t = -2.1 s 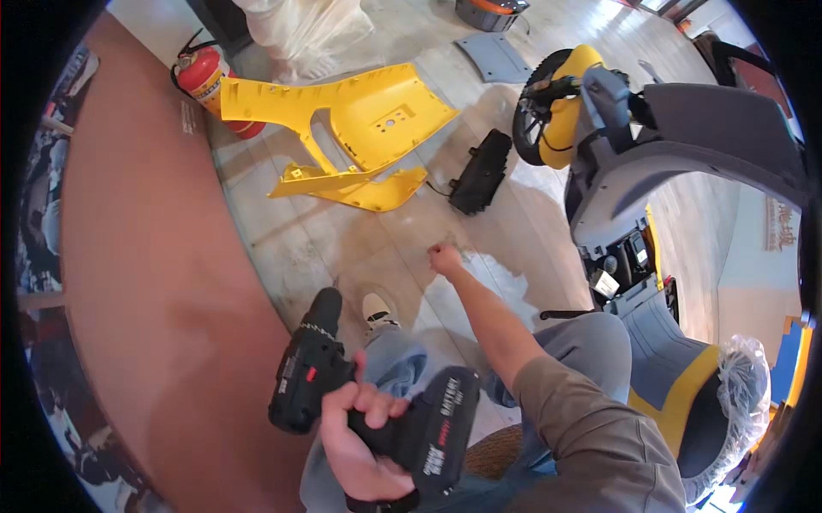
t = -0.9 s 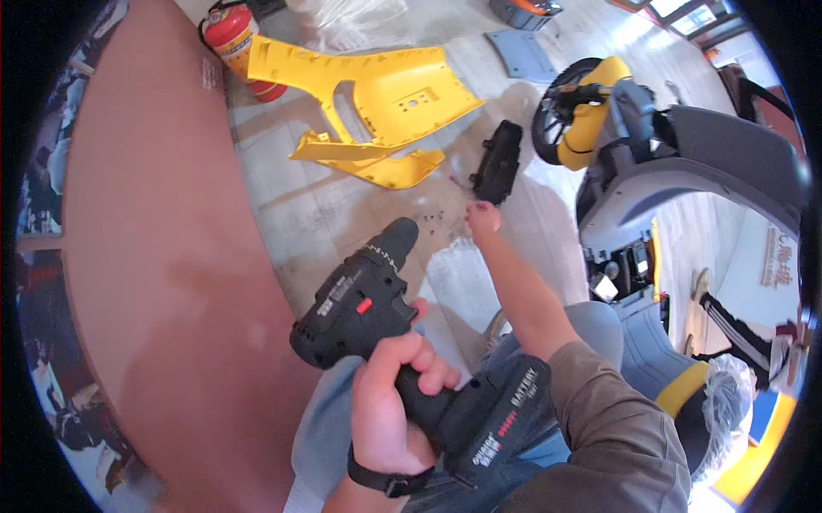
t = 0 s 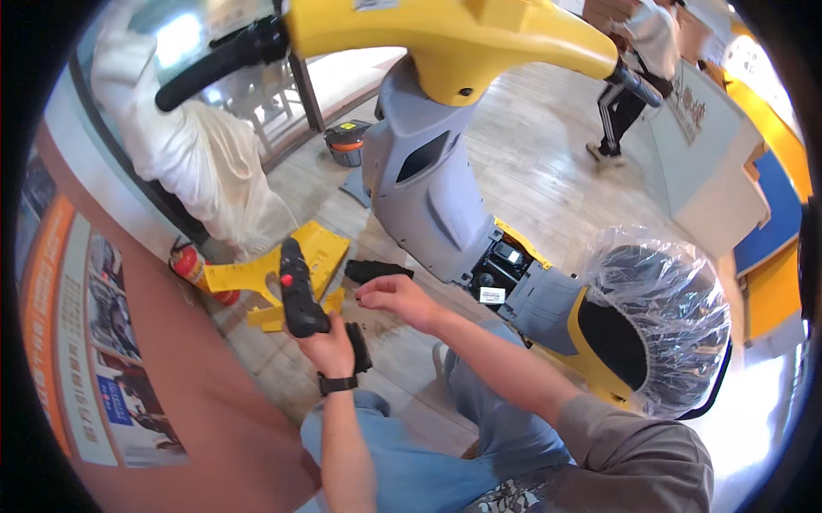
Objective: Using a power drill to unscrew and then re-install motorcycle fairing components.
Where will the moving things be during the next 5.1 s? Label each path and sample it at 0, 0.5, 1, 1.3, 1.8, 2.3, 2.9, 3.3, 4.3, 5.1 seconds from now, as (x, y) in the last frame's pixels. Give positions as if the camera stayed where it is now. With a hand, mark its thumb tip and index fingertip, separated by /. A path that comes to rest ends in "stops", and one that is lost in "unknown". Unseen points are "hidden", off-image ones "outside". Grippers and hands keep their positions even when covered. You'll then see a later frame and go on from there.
black cordless power drill: (303, 298) (369, 271) (412, 261) (406, 275) (404, 268) (394, 273) (406, 289) (399, 297) (402, 301) (394, 307)
small black screw: (357, 298) hidden hidden hidden (380, 290) (372, 294) (293, 282) (295, 283) (302, 281) (302, 278)
left hand: (325, 313)/(299, 304) (405, 295)/(368, 287) (426, 305)/(400, 275) (374, 288)/(368, 272) (378, 303)/(372, 287) (366, 303)/(367, 295) (289, 289)/(291, 282) (287, 289)/(291, 281) (290, 286)/(300, 278) (290, 285)/(301, 276)
right hand: (365, 300)/(359, 296) (384, 308)/(379, 267) (397, 275)/(400, 265) (394, 291)/(391, 276) (395, 283)/(386, 277) (386, 286)/(376, 281) (400, 309)/(386, 296) (395, 321)/(377, 308) (401, 329)/(394, 314) (400, 322)/(388, 299)

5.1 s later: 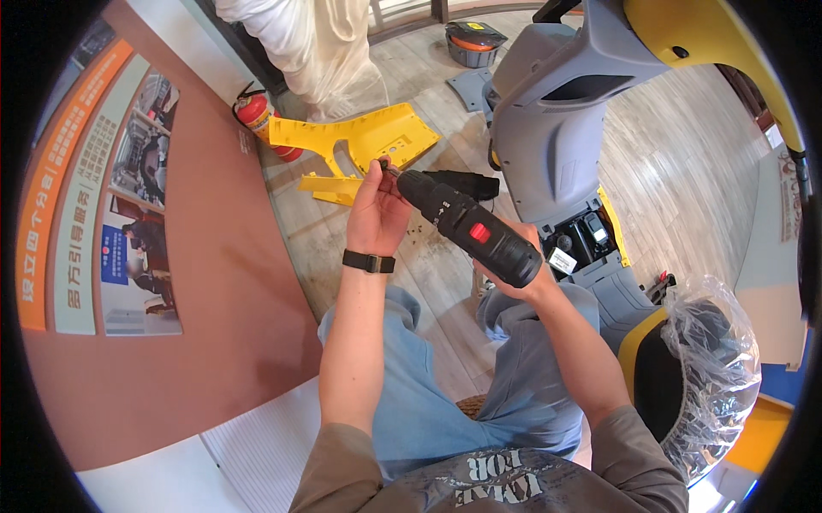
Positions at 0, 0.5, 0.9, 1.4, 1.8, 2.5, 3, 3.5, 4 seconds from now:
black cordless power drill: (478, 239) (492, 231) (563, 227) (613, 208) (616, 199) stops
small black screw: (384, 164) (390, 147) (550, 98) (601, 93) (591, 88) (590, 88) (590, 90) (602, 93) (597, 92)
left hand: (366, 167)/(383, 161) (371, 151)/(393, 145) (537, 88)/(550, 94) (594, 91)/(606, 99) (584, 85)/(595, 92) (584, 87)/(594, 91) (586, 87)/(592, 92) (567, 103)/(567, 104) (584, 112)/(582, 79)
right hand: (476, 258)/(475, 226) (477, 253)/(476, 236) (535, 238)/(541, 229) (597, 215)/(603, 192) (599, 208)/(600, 183) stops

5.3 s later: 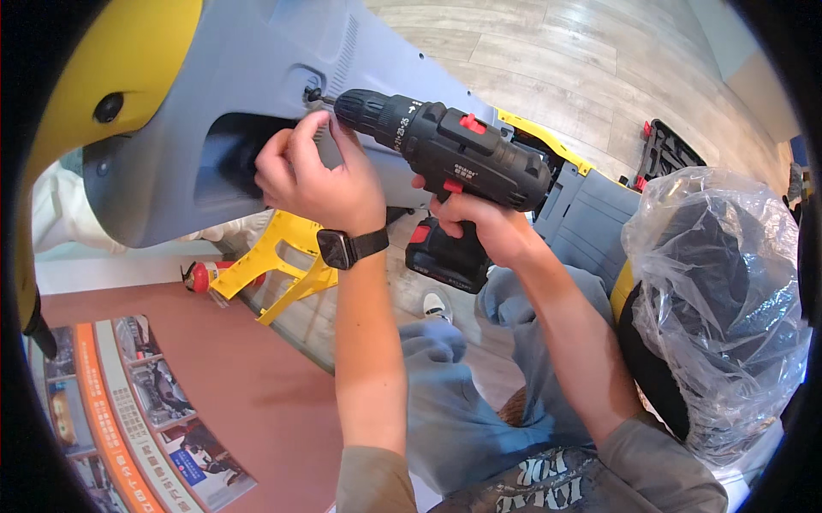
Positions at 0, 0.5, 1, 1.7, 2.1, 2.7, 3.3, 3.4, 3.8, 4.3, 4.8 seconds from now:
left hand: (333, 122)/(321, 119) (315, 98)/(302, 88) (323, 107)/(285, 119) (321, 112)/(285, 120) (324, 105)/(275, 115) (322, 109)/(271, 117) (315, 104)/(267, 118) (315, 102)/(268, 119) (316, 99)/(266, 117) (318, 99)/(263, 116) (303, 116)/(312, 80)
right hand: (445, 209)/(422, 183) (445, 204)/(418, 177) (450, 206)/(424, 182) (450, 208)/(426, 186) (451, 207)/(425, 179) (449, 210)/(422, 187) (448, 208)/(420, 182) (449, 207)/(422, 182) (452, 204)/(424, 181) (451, 203)/(421, 183) (442, 222)/(411, 196)

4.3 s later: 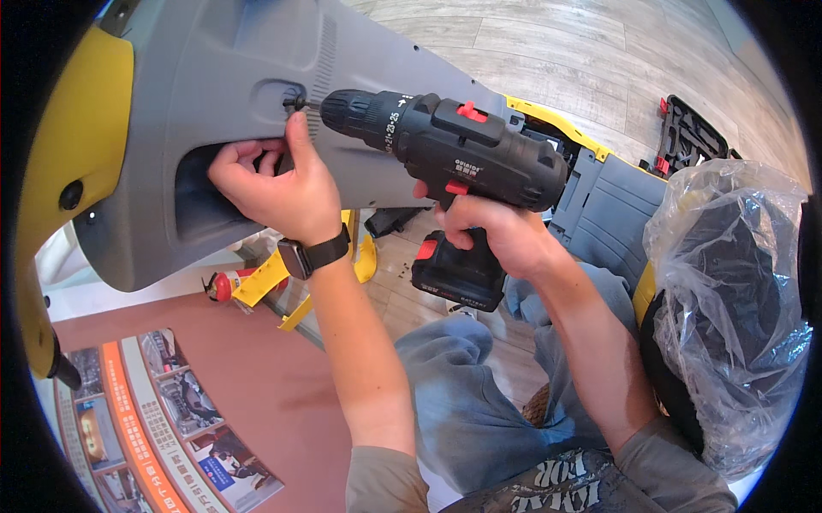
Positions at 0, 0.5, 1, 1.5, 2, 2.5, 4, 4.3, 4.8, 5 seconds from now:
black cordless power drill: (462, 169) (449, 182) (488, 171) (468, 172) (465, 169) (455, 175) stops
small black screw: (297, 104) (292, 123) (282, 134) (276, 138) hidden hidden (288, 125) (285, 114) stops
left hand: (304, 115)/(249, 140) (291, 133)/(291, 97) (295, 122)/(273, 121) (288, 129)/(265, 129) (252, 171)/(246, 169) (255, 140)/(242, 154) (301, 120)/(275, 111) (296, 113)/(274, 102) (296, 113)/(279, 118) (295, 115)/(280, 121)
right hand: (453, 215)/(420, 194) (446, 235)/(411, 208) (473, 221)/(437, 191) (454, 209)/(436, 195) (446, 202)/(433, 190) (438, 211)/(425, 195) (437, 223)/(422, 213) (441, 222)/(415, 204) (451, 222)/(415, 197) (447, 232)/(413, 204)

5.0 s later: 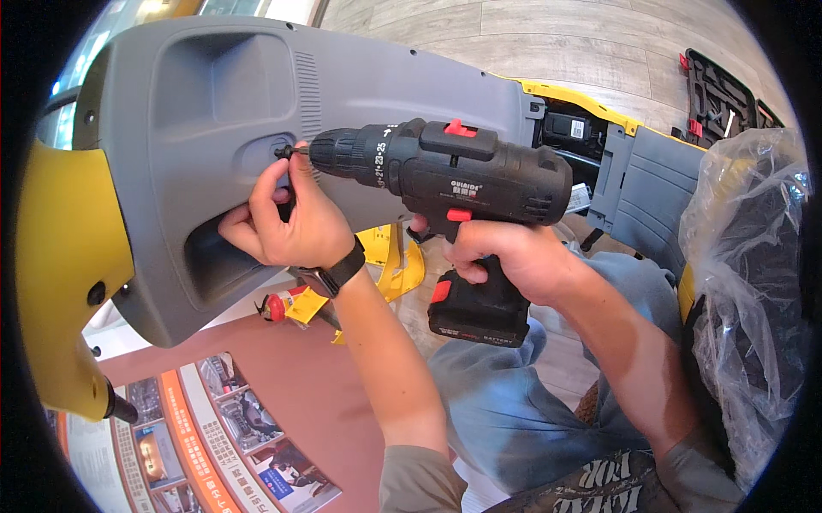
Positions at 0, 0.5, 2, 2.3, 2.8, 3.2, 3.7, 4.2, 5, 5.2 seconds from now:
left hand: (297, 154)/(282, 164) (293, 157)/(282, 165) (296, 166)/(284, 175) (294, 166)/(281, 177) (298, 158)/(280, 178) (289, 163)/(282, 184) stops

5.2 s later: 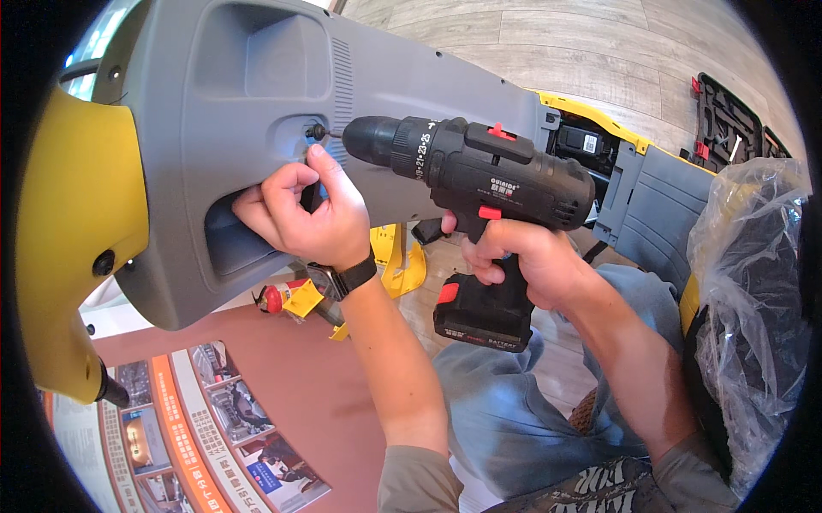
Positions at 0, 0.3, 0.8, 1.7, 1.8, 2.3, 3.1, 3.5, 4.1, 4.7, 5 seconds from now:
black cordless power drill: (493, 191) (493, 192) (493, 194) (490, 199) (493, 191) (491, 200) (504, 201) (499, 202) (521, 157) (526, 137) (480, 102)
small black screw: (316, 132) (316, 135) (316, 136) (314, 139) (315, 132) (317, 142) (301, 185) (360, 192) (454, 206) (466, 173) (406, 127)
left hand: (314, 149)/(306, 173) (314, 150)/(306, 174) (311, 154)/(305, 177) (312, 152)/(308, 177) (313, 151)/(309, 175) (322, 144)/(305, 135) (308, 174)/(288, 179) (304, 182)/(296, 189) (458, 207)/(447, 189) (455, 201)/(437, 178) (335, 186)/(301, 186)
right hand: (485, 249)/(453, 227) (483, 248)/(451, 230) (484, 250)/(452, 232) (483, 256)/(450, 233) (484, 248)/(451, 226) (483, 254)/(447, 231) (494, 255)/(454, 229) (490, 254)/(458, 230) (467, 199)/(479, 149) (470, 182)/(482, 138) (414, 140)/(435, 100)

